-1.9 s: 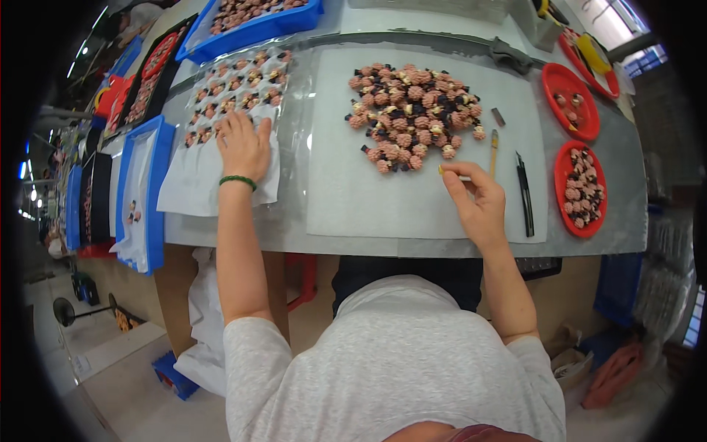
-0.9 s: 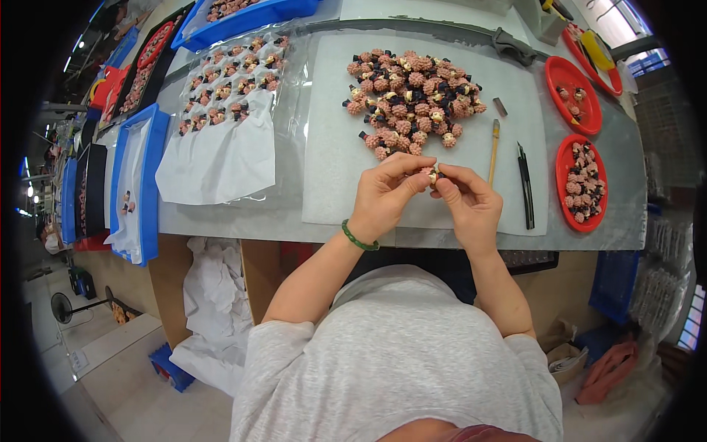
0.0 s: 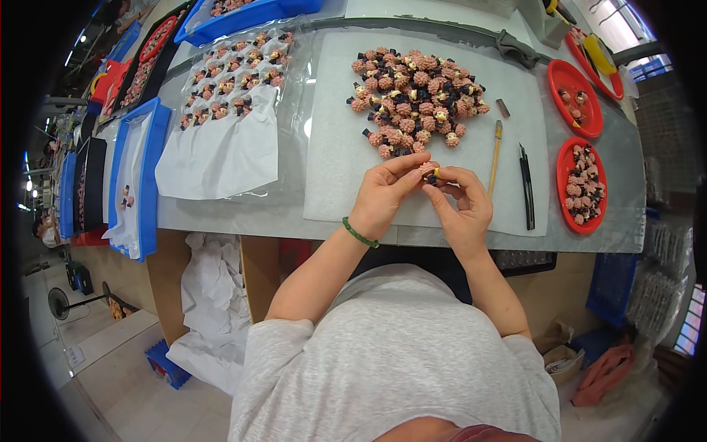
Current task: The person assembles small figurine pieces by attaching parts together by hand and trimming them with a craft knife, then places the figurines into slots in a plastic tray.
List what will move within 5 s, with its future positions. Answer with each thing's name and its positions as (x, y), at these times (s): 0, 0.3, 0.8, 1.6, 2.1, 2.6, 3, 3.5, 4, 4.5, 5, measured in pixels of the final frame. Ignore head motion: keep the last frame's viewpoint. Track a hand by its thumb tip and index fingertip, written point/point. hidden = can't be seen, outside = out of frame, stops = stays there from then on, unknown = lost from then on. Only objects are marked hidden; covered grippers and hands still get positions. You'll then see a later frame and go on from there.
pink and navy figurine: (429, 173) (429, 173) (413, 168) (411, 171) (410, 173) hidden hidden hidden hidden hidden hidden
pink and navy figurine: (452, 139) (452, 139) (452, 138) (432, 177) (430, 175) (433, 175) (434, 174) (443, 181) (440, 181) (446, 184) (440, 181)
black craft knife: (527, 188) (527, 188) (527, 188) (527, 188) (527, 188) (527, 188) (527, 188) (527, 163) (477, 185) (471, 196) (477, 194)
right hand: (430, 190)/(441, 171) (430, 191)/(442, 169) (452, 143)/(463, 128) (445, 176)/(444, 173) (437, 189)/(451, 169) (441, 189)/(455, 169) (502, 169)/(517, 153) (535, 170)/(535, 152) (468, 186)/(471, 171) (458, 190)/(461, 178) (458, 192)/(463, 178)

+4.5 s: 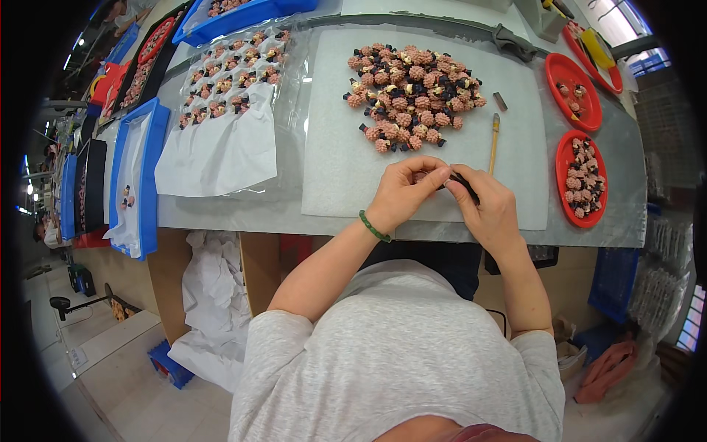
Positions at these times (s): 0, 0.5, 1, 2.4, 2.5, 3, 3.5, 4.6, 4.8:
pink and navy figurine: (443, 177) (438, 174) (440, 177) (440, 180) (440, 178) (438, 170) (434, 163) (438, 168) (436, 172)
black craft knife: (467, 188) (473, 185) (470, 185) (520, 175) (526, 179) (526, 189) (525, 192) (527, 187) (524, 184)
left hand: (446, 175)/(450, 169) (430, 166)/(443, 159) (435, 173)/(445, 164) (434, 175)/(446, 167) (434, 174)/(446, 165) (434, 164)/(445, 158) (433, 156)/(443, 147) (435, 161)/(447, 153) (433, 166)/(443, 156)
right hand: (456, 184)/(458, 171) (456, 185)/(460, 171) (452, 190)/(460, 177) (509, 166)/(514, 159) (517, 169)/(521, 161) stops

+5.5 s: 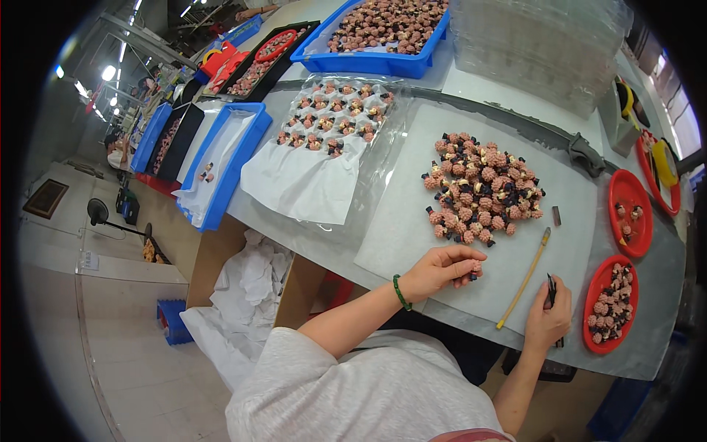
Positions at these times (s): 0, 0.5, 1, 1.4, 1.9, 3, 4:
pink and navy figurine: (475, 270) (492, 249) (497, 267) stops
black craft knife: (551, 294) (539, 285) (517, 291) stops
left hand: (472, 264)/(484, 258) (487, 240)/(502, 237) (494, 261)/(508, 256) (494, 262)/(508, 256) (494, 264)/(507, 259) stops
right hand: (551, 285)/(556, 278) (537, 275)/(542, 269) (501, 284)/(510, 277) stops

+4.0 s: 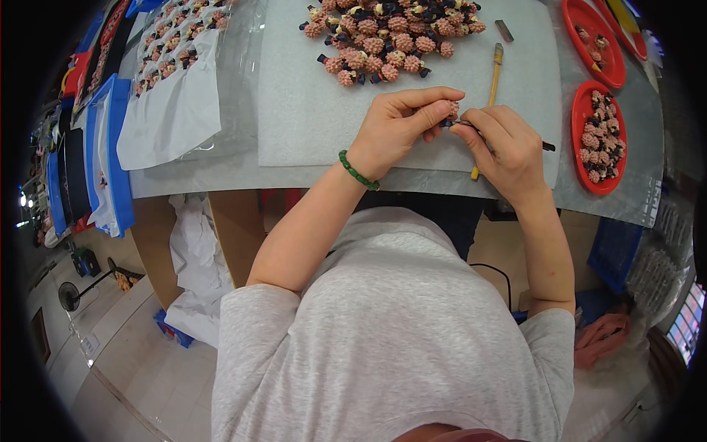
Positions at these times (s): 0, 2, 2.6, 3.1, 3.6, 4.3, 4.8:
pink and navy figurine: (451, 113) (441, 104) (443, 97) (448, 104) (447, 108) (450, 114) (446, 104)
black craft knife: (486, 131) hidden (553, 121) stops
small red and gray sanding block: (504, 31) (504, 31) (509, 58) (486, 109) (519, 117) (462, 137) (453, 125)
left hand: (448, 107)/(461, 95) (431, 97)/(439, 88) (434, 99)/(442, 80) (446, 112)/(450, 91) (441, 112)/(452, 91) (444, 101)/(457, 92) (442, 91)/(455, 83)
right hand: (462, 128)/(471, 118) (539, 69)/(547, 61) (511, 62)/(507, 51) (487, 112)/(491, 89) (529, 123)/(512, 91) (463, 139)/(474, 120) (454, 127)/(460, 107)

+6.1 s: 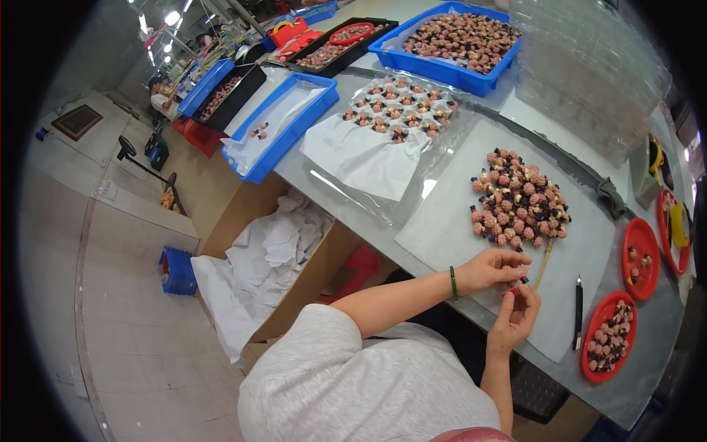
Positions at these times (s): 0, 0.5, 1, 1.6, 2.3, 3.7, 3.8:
small red and gray sanding block: (513, 291) (526, 309) (541, 289) (534, 281) (536, 278) (547, 270) (568, 263)
left hand: (522, 271)/(531, 264) (521, 284)/(529, 281) (520, 275)/(530, 269) (520, 281)/(526, 274) stops
right hand: (511, 296)/(520, 287) (524, 305)/(536, 298) (542, 289)/(551, 280) (532, 279)/(544, 270) (534, 277)/(548, 275) (546, 269)/(557, 274) (567, 261)/(577, 266)

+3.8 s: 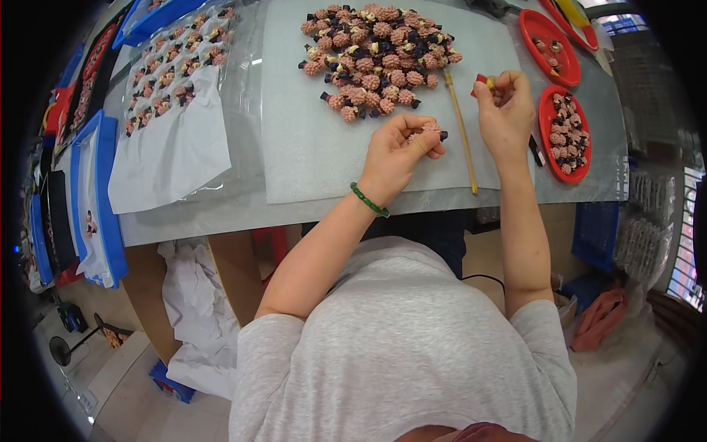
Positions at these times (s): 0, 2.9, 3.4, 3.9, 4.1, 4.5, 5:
black craft knife: (535, 149) (535, 149) (535, 149) (516, 113) (520, 108) (522, 137) (522, 137)

